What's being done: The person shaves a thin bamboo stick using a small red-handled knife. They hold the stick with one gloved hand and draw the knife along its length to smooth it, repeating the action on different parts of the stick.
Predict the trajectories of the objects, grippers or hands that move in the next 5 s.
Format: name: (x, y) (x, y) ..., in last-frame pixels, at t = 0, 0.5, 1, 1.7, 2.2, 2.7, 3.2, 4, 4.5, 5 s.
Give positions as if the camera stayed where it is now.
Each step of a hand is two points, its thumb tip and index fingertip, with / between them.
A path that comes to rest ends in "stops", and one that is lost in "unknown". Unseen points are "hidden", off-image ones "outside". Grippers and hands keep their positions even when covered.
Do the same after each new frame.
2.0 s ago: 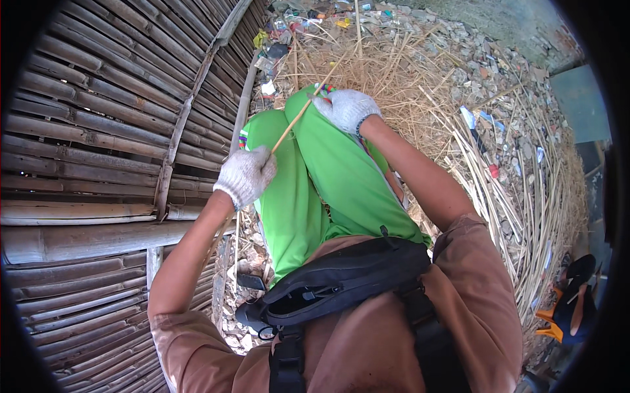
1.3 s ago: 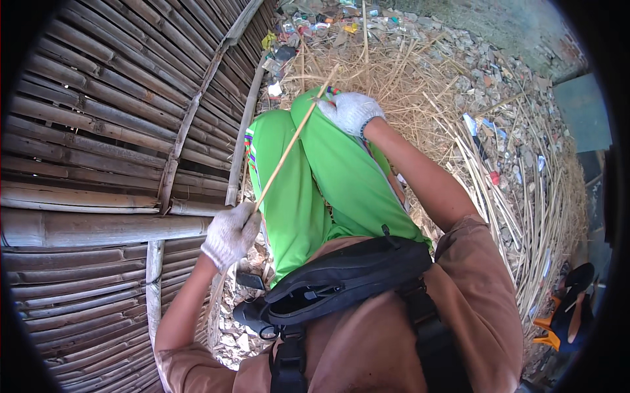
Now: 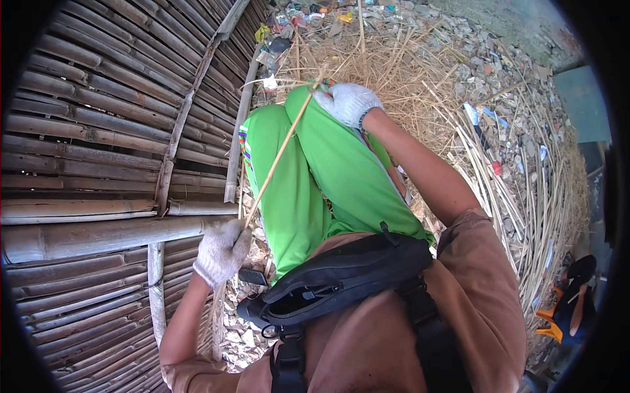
thin bamboo stick: (252, 212) (280, 140) (253, 196) (267, 172) (260, 212) (284, 158) (263, 213) (295, 171) (301, 127) (310, 137)
red-handled utility knife: (327, 93) (327, 93) (326, 95) (326, 94) (328, 94) (327, 94) (330, 87) (356, 64) (393, 34) (353, 50)
left hand: (246, 231)/(244, 230) (290, 135)/(280, 141) (246, 220)/(244, 226) (274, 169)/(275, 182) (246, 261)/(246, 260) (287, 159)/(276, 164) (258, 241)/(251, 242) (282, 216)/(277, 206) (317, 76)/(321, 85) (337, 83)/(339, 95)
right hand: (314, 94)/(332, 102) (316, 95)/(332, 101) (313, 95)/(334, 106) (312, 95)/(332, 103) (319, 96)/(335, 102) (315, 96)/(332, 100) (316, 89)/(336, 96) (341, 68)/(351, 83) (376, 36)/(382, 44) (346, 52)/(356, 58)

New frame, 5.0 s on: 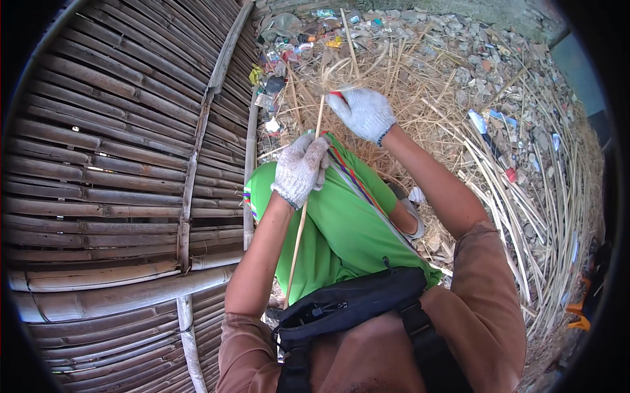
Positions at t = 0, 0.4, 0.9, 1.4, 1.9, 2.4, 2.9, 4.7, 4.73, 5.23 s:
thin bamboo stick: (305, 199) (313, 209) (327, 189) (317, 207) (326, 194) (307, 206) (321, 192) (316, 195) (314, 200) (316, 192)
red-handled utility knife: (337, 94) (434, 53) (349, 112) (423, 57) (346, 112) (402, 70) (343, 114) (393, 52) (418, 39) (343, 124)
left hand: (323, 140)/(328, 150) (324, 188)/(328, 198) (334, 157)/(343, 162) (323, 190)/(334, 196) (331, 164)/(342, 168) (314, 184)/(319, 186) (329, 168)/(335, 172) (319, 170)/(326, 180) (317, 178)/(324, 187) (320, 171)/(329, 175)
right hand: (329, 100)/(342, 102) (405, 49)/(415, 63) (343, 122)/(357, 118) (408, 54)/(415, 64) (338, 122)/(353, 119) (396, 73)/(405, 82) (338, 121)/(355, 117) (370, 70)/(384, 71) (393, 53)/(405, 59) (341, 130)/(354, 126)

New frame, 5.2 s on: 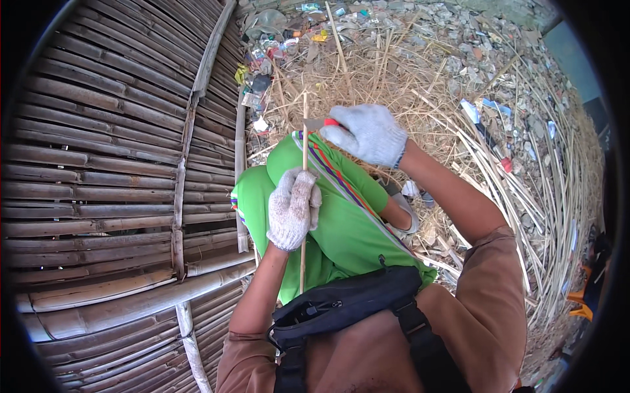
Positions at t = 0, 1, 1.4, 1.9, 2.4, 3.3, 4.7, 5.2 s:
thin bamboo stick: (304, 195) (303, 192) (304, 201) (309, 198) (296, 213) (304, 200) (301, 193) (315, 204)
red-handled utility knife: (330, 123) (325, 130) (336, 93) (328, 127) (408, 48) (397, 39) (355, 78) (388, 32)
left hand: (307, 174)/(317, 176) (305, 170)/(313, 173) (308, 182)/(317, 189) (313, 177)/(321, 183) (300, 196)/(307, 198) (308, 184)/(316, 187) (300, 174)/(311, 176) (309, 192)/(324, 199)
right hand: (327, 129)/(341, 124) (317, 141)/(333, 136) (339, 93)/(358, 92) (322, 138)/(340, 130) (400, 51)/(406, 58) (377, 47)/(388, 55) (349, 88)/(359, 85) (361, 41)/(375, 50)

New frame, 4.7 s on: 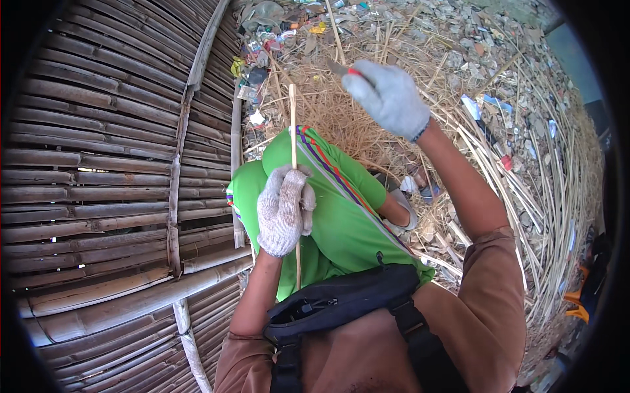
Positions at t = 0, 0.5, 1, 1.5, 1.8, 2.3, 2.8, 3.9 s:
thin bamboo stick: (295, 192) (311, 204) (310, 203) (301, 197) (291, 203) (301, 202) (291, 200) (303, 202)
red-handled utility knife: (352, 72) (388, 24) (358, 47) (329, 104) (393, 24) (360, 42) (315, 113) (323, 159)
left hand: (294, 172)/(306, 174) (304, 191)/(320, 198) (305, 196)/(320, 201) (304, 183)/(310, 181) (296, 191)/(305, 186) (301, 197)/(306, 188) (293, 192)/(296, 185) (305, 203)/(305, 195)
right hand: (347, 82)/(357, 79) (359, 33)/(374, 43) (341, 67)/(359, 68) (318, 119)/(340, 106) (372, 31)/(385, 37) (340, 60)/(362, 63) (308, 118)/(332, 107) (317, 161)/(339, 147)

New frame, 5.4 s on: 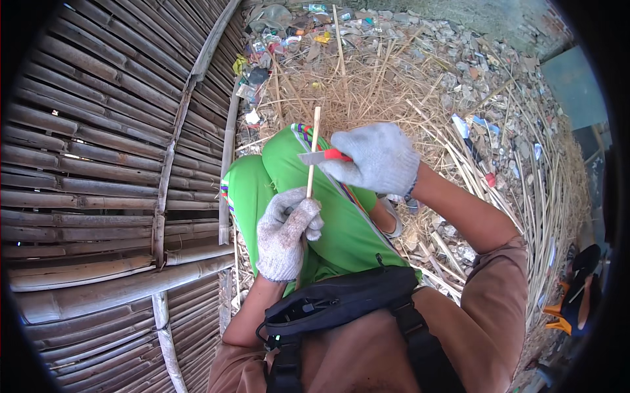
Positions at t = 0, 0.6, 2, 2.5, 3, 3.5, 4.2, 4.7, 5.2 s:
thin bamboo stick: (308, 199) (308, 204) (292, 205) (285, 175) (286, 155) (317, 110) hidden hidden hidden
red-handled utility knife: (334, 154) (341, 132) (395, 41) (369, 43) (400, 31) (419, 60) (476, 276) (447, 209) (497, 79)
left hand: (310, 205)/(307, 194) (311, 211)/(307, 199) (300, 211)/(291, 209) (261, 239)/(263, 236) (225, 271)/(225, 262) (177, 237)/(208, 217) (221, 215)/(220, 199) (269, 100)/(249, 83) (338, 122)/(338, 116)
right hand: (328, 158)/(349, 148) (335, 134)/(362, 130) (370, 47)/(384, 50) (348, 19)/(346, 33) (393, 2)/(392, 14) (410, 32)/(407, 43) (469, 272)/(474, 277) (440, 208)/(444, 211) (489, 64)/(473, 63)

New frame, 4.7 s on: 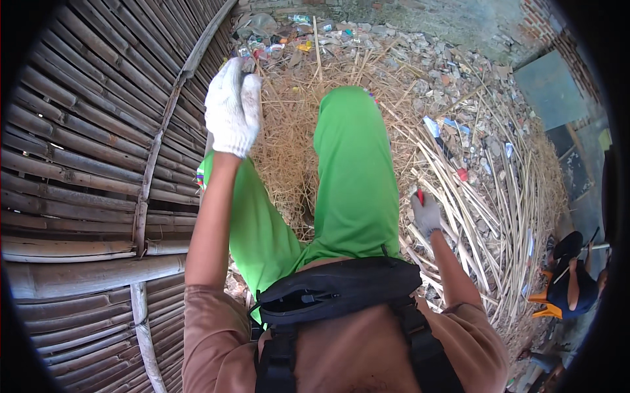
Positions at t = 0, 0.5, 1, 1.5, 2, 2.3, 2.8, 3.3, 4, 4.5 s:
red-handled utility knife: (421, 198) (458, 67) (286, 190) (275, 188) (277, 180) (276, 185) (275, 188) (276, 190) (265, 187) (289, 185)
left hand: (261, 84)/(244, 69) (319, 110)/(318, 108) (269, 165)/(282, 167) (247, 170)/(256, 168) (245, 169)/(268, 169) (259, 173)/(271, 173) (254, 175)/(274, 171) (253, 175)/(275, 174) (240, 176)/(259, 175) (265, 169)/(273, 172)
right hand: (415, 197)/(418, 201) (451, 55)/(438, 57) (281, 179)/(284, 198) (274, 179)/(277, 197) (277, 178)/(282, 195) (277, 180)/(276, 194) (277, 182)/(273, 195) (274, 186)/(273, 201) (276, 193)/(271, 200) (287, 179)/(284, 191)

